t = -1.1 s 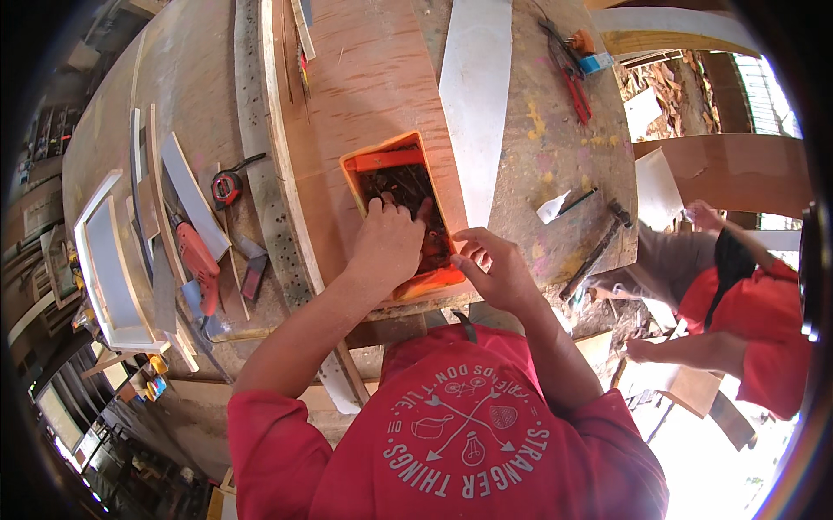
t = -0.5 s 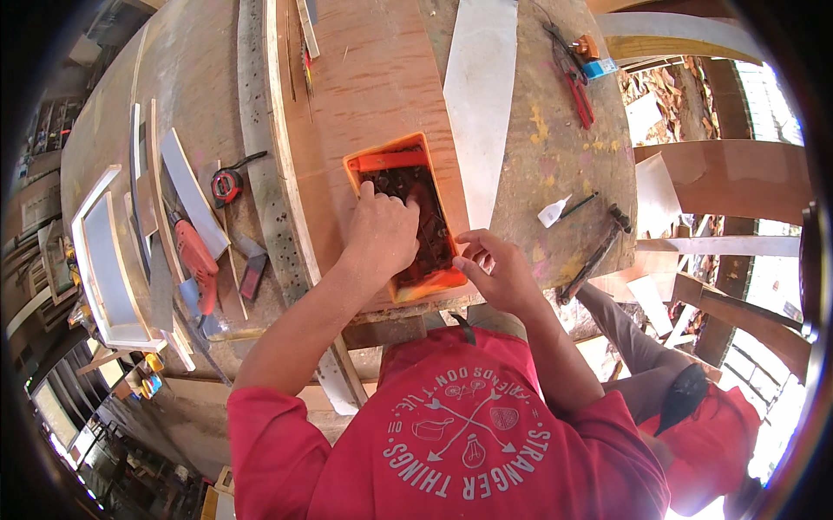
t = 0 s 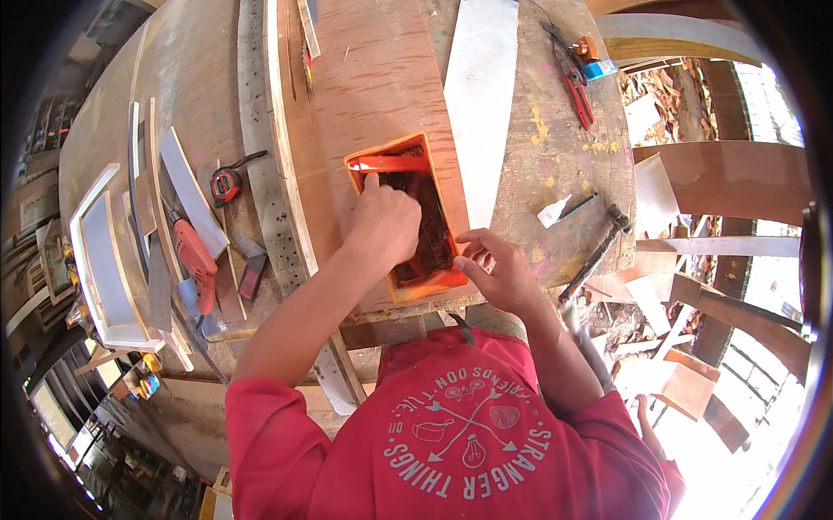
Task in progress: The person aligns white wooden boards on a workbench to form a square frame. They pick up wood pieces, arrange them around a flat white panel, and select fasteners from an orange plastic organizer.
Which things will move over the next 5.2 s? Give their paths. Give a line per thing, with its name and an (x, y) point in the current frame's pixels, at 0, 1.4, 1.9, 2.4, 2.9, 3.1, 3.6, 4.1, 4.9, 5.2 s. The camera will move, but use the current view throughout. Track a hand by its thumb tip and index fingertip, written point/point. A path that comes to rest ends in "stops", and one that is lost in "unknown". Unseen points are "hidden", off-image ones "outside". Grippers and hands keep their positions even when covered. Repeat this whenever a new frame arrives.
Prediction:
orange utility knife: (392, 162) (402, 176) (402, 176) (373, 198) (363, 203) stops
left hand: (400, 232)/(395, 223) (420, 274)/(412, 273) (423, 265)/(416, 245) (405, 256)/(400, 255) (434, 266)/(407, 236) (439, 251)/(402, 212) (422, 210)/(415, 197) (418, 181)/(415, 186) (388, 223)/(390, 222) (398, 217)/(393, 209)

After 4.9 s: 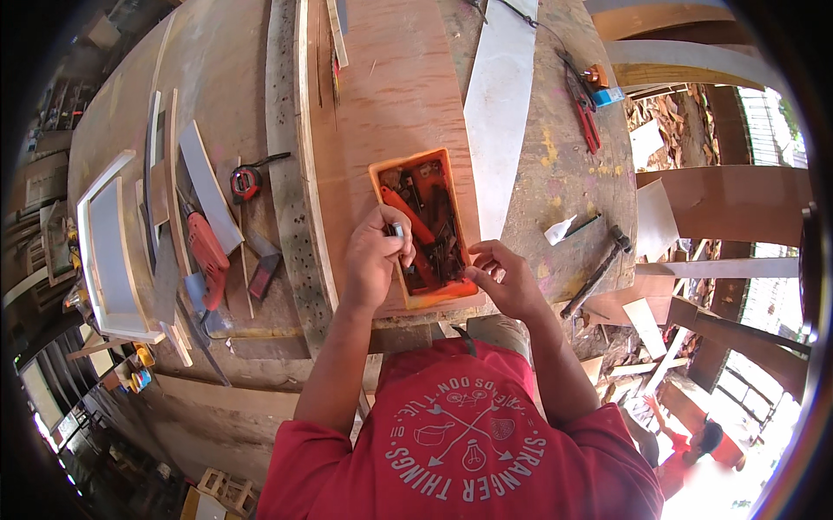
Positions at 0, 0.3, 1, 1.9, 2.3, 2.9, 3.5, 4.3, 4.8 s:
left hand: (408, 230)/(410, 229) (416, 226)/(411, 218) (412, 277)/(417, 255) (426, 245)/(426, 237) (427, 209)/(433, 191) (427, 230)/(426, 223) (369, 228)/(362, 223) (412, 297)/(413, 282) (427, 302)/(420, 300)

